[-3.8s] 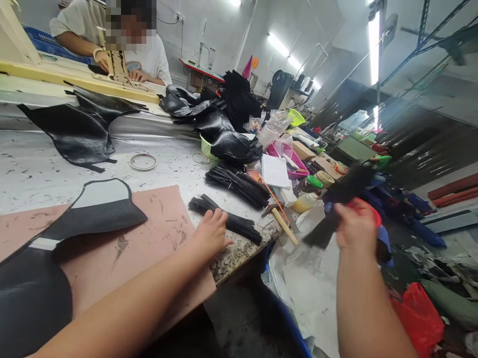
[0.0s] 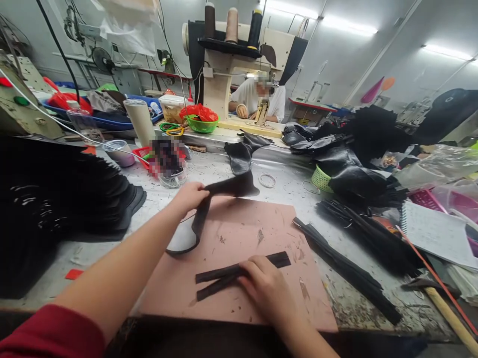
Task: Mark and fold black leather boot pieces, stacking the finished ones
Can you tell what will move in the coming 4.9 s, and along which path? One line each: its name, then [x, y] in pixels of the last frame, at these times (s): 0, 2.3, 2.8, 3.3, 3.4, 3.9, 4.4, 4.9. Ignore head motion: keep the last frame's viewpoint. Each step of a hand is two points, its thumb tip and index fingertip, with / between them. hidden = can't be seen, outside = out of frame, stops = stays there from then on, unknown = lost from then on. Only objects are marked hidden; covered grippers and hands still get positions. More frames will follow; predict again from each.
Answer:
black leather boot piece: [205, 204] hidden [238, 239] [237, 239] [236, 239] [235, 235] [234, 233] [228, 235]
black zipper: [238, 272] [227, 291] [235, 290] [236, 286] [236, 285] [247, 284] [246, 282] [230, 279]
left hand: [212, 190]/[209, 194] [199, 307]/[209, 303] [216, 300]/[220, 284] [228, 298]/[225, 274] [233, 300]/[226, 276] [241, 308]/[234, 271] [243, 312]/[237, 271] [227, 310]/[237, 316]

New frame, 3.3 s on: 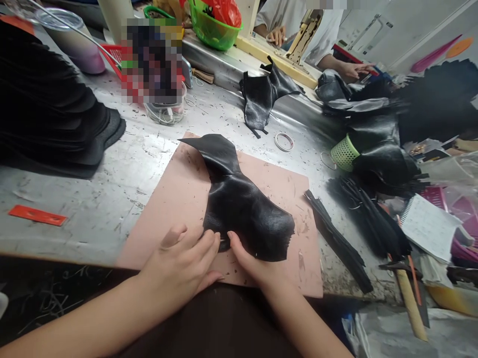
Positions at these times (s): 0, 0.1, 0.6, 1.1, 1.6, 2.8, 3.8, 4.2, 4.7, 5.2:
black leather boot piece: [238, 202] [236, 202] [237, 197] [235, 195] [229, 197] [220, 210] [215, 205] [217, 204] [214, 203] [215, 201]
black zipper: [224, 244] [224, 244] [238, 243] [239, 240] [222, 244] [203, 260] [199, 252] [206, 253] [187, 244] [185, 235]
left hand: [221, 264]/[220, 239] [226, 267]/[221, 240] [234, 274]/[230, 237] [235, 277]/[233, 236] [221, 280]/[230, 283] [212, 252]/[210, 257] [225, 253]/[219, 262] [230, 257]/[219, 254] [231, 253]/[215, 238] [223, 244]/[210, 238]
right hand: [231, 234]/[231, 222] [230, 234]/[227, 231] [249, 235]/[247, 215] [251, 232]/[250, 216] [246, 233]/[238, 226] [224, 255]/[223, 243] [237, 251]/[230, 237] [240, 249]/[233, 237] [238, 252]/[231, 241] [235, 254]/[235, 252]

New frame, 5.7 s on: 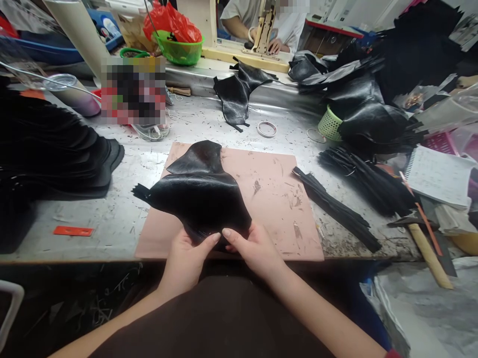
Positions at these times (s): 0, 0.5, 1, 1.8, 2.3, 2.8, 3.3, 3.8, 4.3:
black leather boot piece: [200, 194] [203, 193] [203, 195] [198, 196] [203, 195] [220, 193] stops
black zipper: [209, 242] [209, 241] [206, 242] [200, 242] [205, 242] [231, 239] [258, 239] [257, 238] [253, 236]
silver marking pen: hidden hidden hidden hidden hidden hidden [321, 221] [331, 239] [280, 236]
left hand: [219, 231]/[214, 220] [224, 231]/[215, 213] [228, 233]/[219, 217] [232, 235]/[224, 231] [223, 235]/[220, 221] [244, 270]/[255, 268] [245, 247]/[247, 261] [244, 246]/[245, 259] [250, 244]/[243, 255]
right hand: [223, 228]/[223, 224] [230, 230]/[233, 236] [230, 232]/[226, 237] [225, 232]/[226, 242] [225, 235]/[225, 238] [278, 213]/[280, 202] [319, 225]/[316, 218] [302, 227]/[299, 228] [263, 231]/[257, 239]

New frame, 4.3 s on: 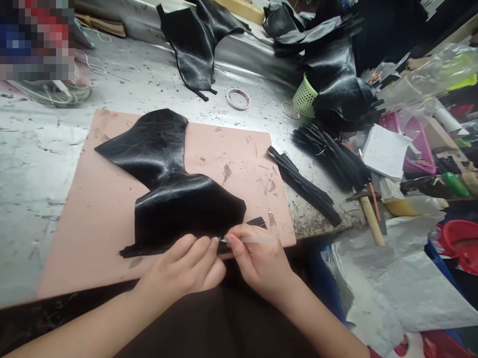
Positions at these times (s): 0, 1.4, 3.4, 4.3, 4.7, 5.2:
black leather boot piece: [176, 186] [178, 188] [174, 189] [174, 189] [130, 220] [157, 208]
black zipper: [220, 242] [217, 244] [208, 253] hidden hidden hidden
silver marking pen: [252, 240] [250, 245] [308, 194] [268, 208] hidden hidden
narrow black tape strip: hidden hidden hidden [425, 137] outside outside
left hand: [217, 252]/[209, 265] [216, 254]/[209, 265] [152, 235]/[150, 237] [80, 287]/[60, 294] unknown
right hand: [232, 236]/[226, 245] [230, 241]/[225, 253] [289, 203]/[284, 217] [363, 125]/[428, 88] outside/[0, 203] [66, 165]/[58, 168]

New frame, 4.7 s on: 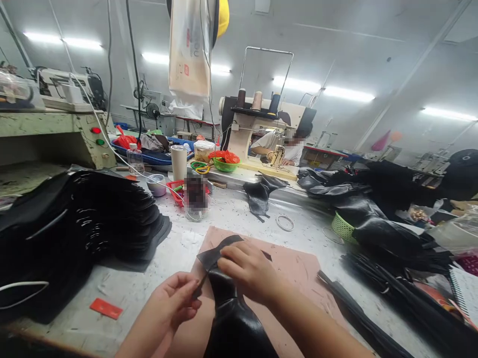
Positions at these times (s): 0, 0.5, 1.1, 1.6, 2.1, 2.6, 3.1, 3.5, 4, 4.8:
black leather boot piece: [230, 303] [230, 300] [235, 305] [251, 318] [262, 315] outside outside outside outside outside
narrow black tape strip: [203, 281] [184, 243] [201, 230] [216, 238] [229, 241] [263, 279] [265, 291] [265, 293] [269, 297] [260, 314]
left hand: [204, 281]/[198, 283] [159, 259]/[158, 255] [180, 240]/[179, 237] [211, 251]/[208, 242] [228, 244]/[226, 238] [255, 285]/[252, 271] [257, 295]/[259, 284] [260, 304]/[261, 289] [265, 305]/[264, 293] [253, 316]/[254, 319]
right hand: [223, 269]/[219, 273] [212, 253]/[206, 253] [217, 257]/[213, 252] [240, 272]/[232, 266] [273, 258]/[269, 264] [266, 298]/[268, 312] [269, 300]/[274, 315] [268, 303]/[275, 320] [272, 306]/[280, 327] [263, 327]/[266, 339]

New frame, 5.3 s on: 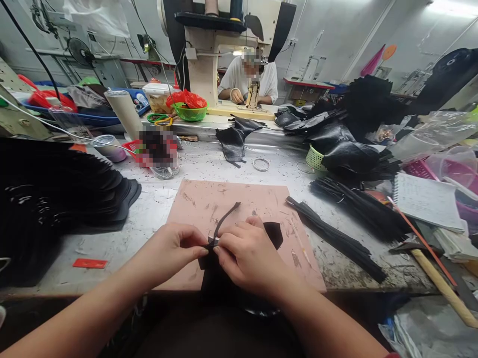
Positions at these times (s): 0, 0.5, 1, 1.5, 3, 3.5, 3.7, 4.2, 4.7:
black leather boot piece: [226, 288] [226, 289] [234, 287] [241, 280] [248, 279] [248, 275] stops
narrow black tape strip: [219, 229] [217, 241] [216, 229] [228, 245] [242, 237] [242, 232] stops
left hand: [207, 249]/[208, 253] [207, 254]/[206, 260] [208, 253]/[213, 262] [215, 253]/[215, 260] [231, 251]/[232, 260] [232, 249]/[226, 259] [233, 249]/[232, 255] [237, 243]/[234, 247] [240, 244]/[241, 243]
right hand: [218, 247]/[223, 256] [218, 253]/[223, 258] [220, 249]/[227, 256] [238, 246]/[246, 250] [245, 243]/[245, 250] [250, 240]/[254, 243] [255, 237]/[261, 243] stops

